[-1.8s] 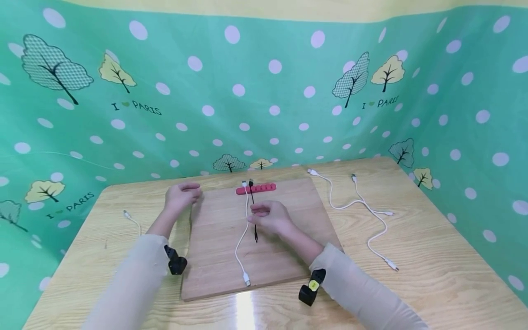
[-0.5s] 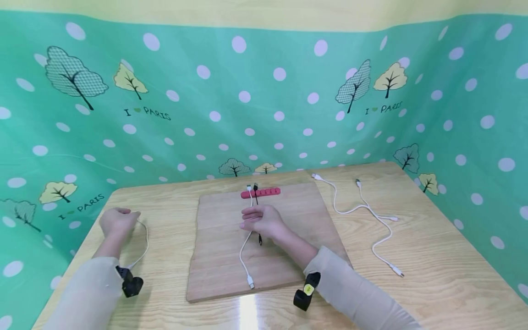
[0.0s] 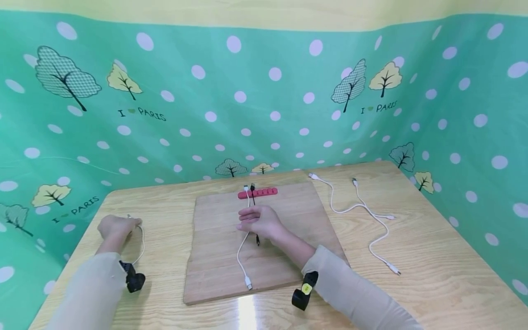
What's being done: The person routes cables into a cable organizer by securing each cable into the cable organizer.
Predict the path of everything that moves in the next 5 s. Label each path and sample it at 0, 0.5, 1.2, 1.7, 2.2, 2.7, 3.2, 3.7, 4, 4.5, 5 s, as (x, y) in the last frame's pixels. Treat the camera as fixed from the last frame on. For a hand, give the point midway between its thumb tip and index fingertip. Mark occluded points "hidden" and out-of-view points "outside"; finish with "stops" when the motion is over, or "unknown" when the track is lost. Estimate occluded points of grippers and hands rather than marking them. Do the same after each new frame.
short white USB cable: (143, 242) (147, 242) (152, 242) (156, 239) (167, 232) (181, 226) (191, 222) (212, 215) (223, 213) (241, 204) (255, 204)
right hand: (234, 222) (231, 224) (221, 225) (216, 224) (206, 226) (192, 234) (188, 241) (205, 233) (218, 231) (238, 228) (253, 224)

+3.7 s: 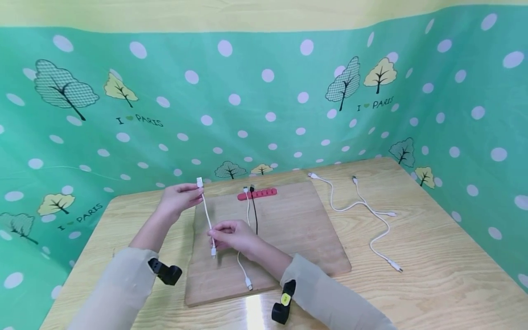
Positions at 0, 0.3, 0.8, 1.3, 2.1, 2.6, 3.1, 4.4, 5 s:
short white USB cable: (208, 217) (219, 215) (234, 203) (245, 199) (256, 198) (256, 200) (258, 199) (243, 206) (241, 211)
left hand: (197, 190) (206, 187) (228, 179) (241, 177) (252, 178) (251, 180) (253, 181) (253, 186) (252, 187)
right hand: (204, 236) (217, 233) (237, 229) (252, 225) (262, 226) (264, 228) (263, 227) (261, 231) (260, 232)

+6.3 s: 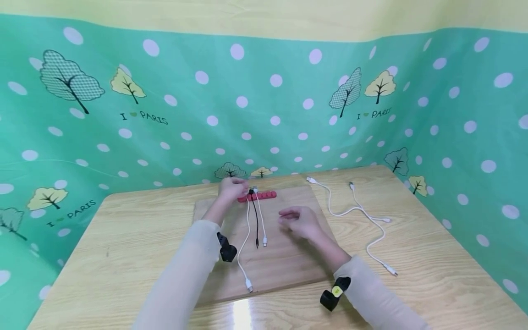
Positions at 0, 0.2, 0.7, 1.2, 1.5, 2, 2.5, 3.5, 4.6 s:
long white USB cable: (362, 210) (362, 210) (362, 210) (362, 210) (340, 215) (342, 214) (344, 218) (336, 222) (311, 220)
left hand: (243, 185) (244, 187) (248, 194) (254, 200) (261, 206) (270, 218) (270, 219) (275, 220) (288, 225)
right hand: (277, 220) (284, 216) (299, 206) (313, 193) (321, 189) (324, 186) (324, 191) (312, 197) (284, 187)

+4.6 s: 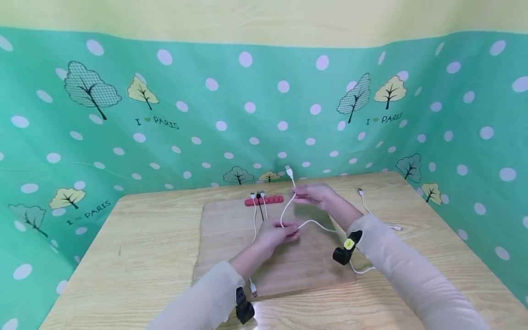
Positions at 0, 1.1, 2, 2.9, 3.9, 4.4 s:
long white USB cable: (318, 225) (296, 261) (286, 264) (284, 260) (286, 264) (281, 263)
left hand: (295, 230) (283, 243) (276, 247) (275, 244) (277, 249) (274, 249)
right hand: (291, 191) (273, 184) (268, 187) (264, 186) (266, 187) (264, 190)

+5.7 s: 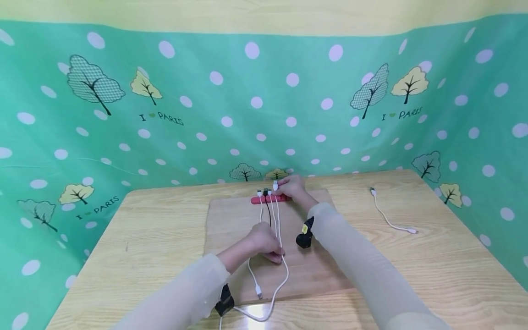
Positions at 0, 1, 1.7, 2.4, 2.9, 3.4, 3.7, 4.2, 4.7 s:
left hand: (279, 255) (269, 245) (264, 226) (271, 220) (278, 218) (285, 219) (288, 221) (292, 222) (293, 223)
right hand: (272, 189) (297, 187) (333, 187) (363, 190) (374, 190) (378, 191) (378, 193) (375, 196) (374, 202)

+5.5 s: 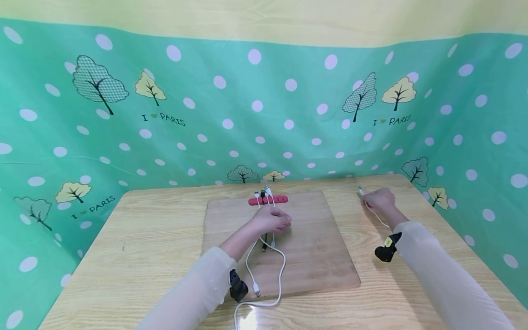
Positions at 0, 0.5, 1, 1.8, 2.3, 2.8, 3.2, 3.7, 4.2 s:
short white USB cable: (378, 218) (367, 209) (363, 211) (352, 219) (338, 215) (319, 222) (303, 232) (299, 223) (298, 220)
left hand: (288, 221) (279, 220) (271, 222) (266, 223) (270, 222) (276, 223) (284, 227) (288, 230) (290, 232)
right hand: (364, 202) (354, 200) (346, 202) (332, 202) (320, 198) (303, 206) (291, 209) (288, 198) (290, 193)

